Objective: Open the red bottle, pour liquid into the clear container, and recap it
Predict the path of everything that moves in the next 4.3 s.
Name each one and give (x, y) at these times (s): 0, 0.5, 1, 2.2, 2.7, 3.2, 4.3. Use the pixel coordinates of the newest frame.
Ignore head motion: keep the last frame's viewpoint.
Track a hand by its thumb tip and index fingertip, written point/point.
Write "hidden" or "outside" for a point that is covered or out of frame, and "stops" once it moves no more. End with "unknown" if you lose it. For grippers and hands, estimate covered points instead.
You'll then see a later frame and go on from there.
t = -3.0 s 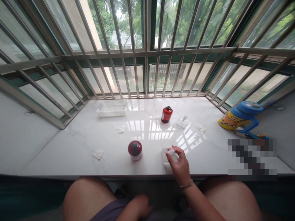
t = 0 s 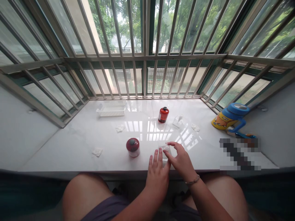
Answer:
right hand: (165, 150)/(167, 145) (164, 150)/(169, 145) (165, 149)/(170, 148) (164, 148)/(164, 147) (169, 154)/(171, 151) (163, 148)/(167, 141) (169, 151)/(170, 139)

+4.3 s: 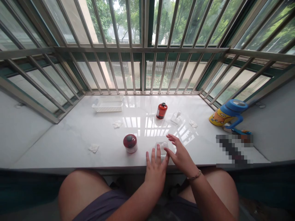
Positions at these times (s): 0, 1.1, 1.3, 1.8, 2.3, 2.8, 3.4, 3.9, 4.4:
white pump top with tube: (167, 145) (165, 146) (165, 146) (165, 146) (165, 145) (166, 146) (171, 141) (174, 142) (175, 143)
right hand: (167, 147)/(168, 136) (166, 153)/(171, 139) (165, 153)/(171, 140) (163, 152)/(172, 138) (162, 152)/(170, 139) (162, 149)/(172, 137) (169, 146)/(179, 134) (171, 147)/(181, 134) (171, 147)/(181, 135)

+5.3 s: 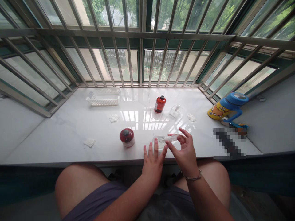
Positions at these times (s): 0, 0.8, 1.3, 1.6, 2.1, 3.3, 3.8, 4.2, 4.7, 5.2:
red bottle: (127, 138) (127, 138) (127, 138) (127, 138) (127, 138) (141, 161) (142, 176) (143, 178) stops
black bottle cap: (126, 133) (126, 133) (126, 133) (126, 133) (126, 133) (145, 160) (143, 170) (145, 170) (145, 172) (147, 174)
white pump top with tube: (172, 138) (193, 134) (200, 121) (194, 121) hidden (198, 124) stops
left hand: (161, 158)/(167, 145) (160, 159)/(167, 145) (160, 159)/(167, 145) (160, 159)/(167, 145) (163, 160)/(168, 145) (143, 160)/(139, 147) (139, 181)/(142, 164) (143, 180)/(147, 165) (144, 183)/(145, 165) (145, 183)/(146, 164)
right hand: (167, 142)/(179, 129) (186, 135)/(203, 126) (196, 120)/(207, 112) (193, 121)/(198, 114) (184, 124)/(185, 121) (153, 167)/(152, 158) (143, 175)/(146, 175) (146, 174)/(149, 179) (148, 178)/(145, 177) (151, 183)/(144, 170)

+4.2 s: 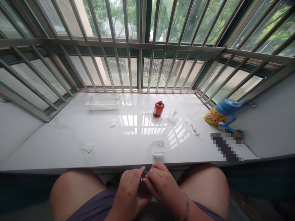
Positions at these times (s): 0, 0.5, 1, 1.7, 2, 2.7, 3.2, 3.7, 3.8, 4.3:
red bottle: (142, 184) (141, 185) (142, 185) (143, 189) (139, 183) (134, 151) (137, 146) (136, 147) stops
black bottle cap: (144, 176) (144, 177) (146, 179) (152, 177) (155, 175) (179, 141) stops
left hand: (142, 186)/(146, 170) (143, 189)/(144, 170) (144, 189)/(145, 170) (146, 202)/(147, 178) (143, 196)/(143, 172) (142, 155)/(134, 142) (143, 149)/(137, 137) (143, 150)/(136, 138) (143, 150)/(135, 138) (143, 148)/(134, 139)
right hand: (146, 179)/(148, 184) (148, 183)/(144, 182) (151, 189)/(143, 176) (155, 188)/(146, 189) (159, 178)/(153, 177) (179, 144)/(177, 141) (160, 154)/(163, 140) (155, 156)/(162, 143) (155, 156)/(163, 143) (153, 155)/(164, 144)

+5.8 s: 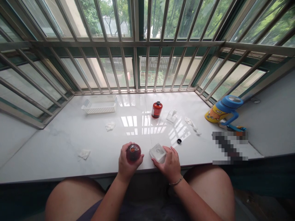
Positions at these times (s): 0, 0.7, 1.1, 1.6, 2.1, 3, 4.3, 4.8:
red bottle: (133, 153) (134, 153) (134, 153) (134, 153) (134, 153) (134, 153) (134, 154) (135, 161)
left hand: (141, 154)/(130, 144) (141, 154)/(130, 144) (141, 154)/(130, 144) (141, 154)/(130, 144) (141, 154)/(130, 143) (141, 154)/(130, 144) (141, 156)/(130, 144) (142, 163)/(132, 151)
right hand: (152, 158)/(163, 147) (153, 158)/(163, 147) (153, 158)/(163, 147) (153, 158)/(163, 147) (153, 158)/(163, 147) (153, 158)/(163, 147) (154, 163)/(158, 143) (152, 162)/(159, 145)

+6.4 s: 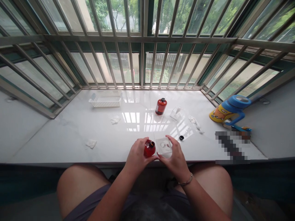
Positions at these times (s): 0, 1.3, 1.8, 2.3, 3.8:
right hand: (160, 152)/(168, 137) (165, 149)/(167, 133) (166, 148)/(166, 132) (166, 148)/(164, 132) (167, 146)/(161, 131)

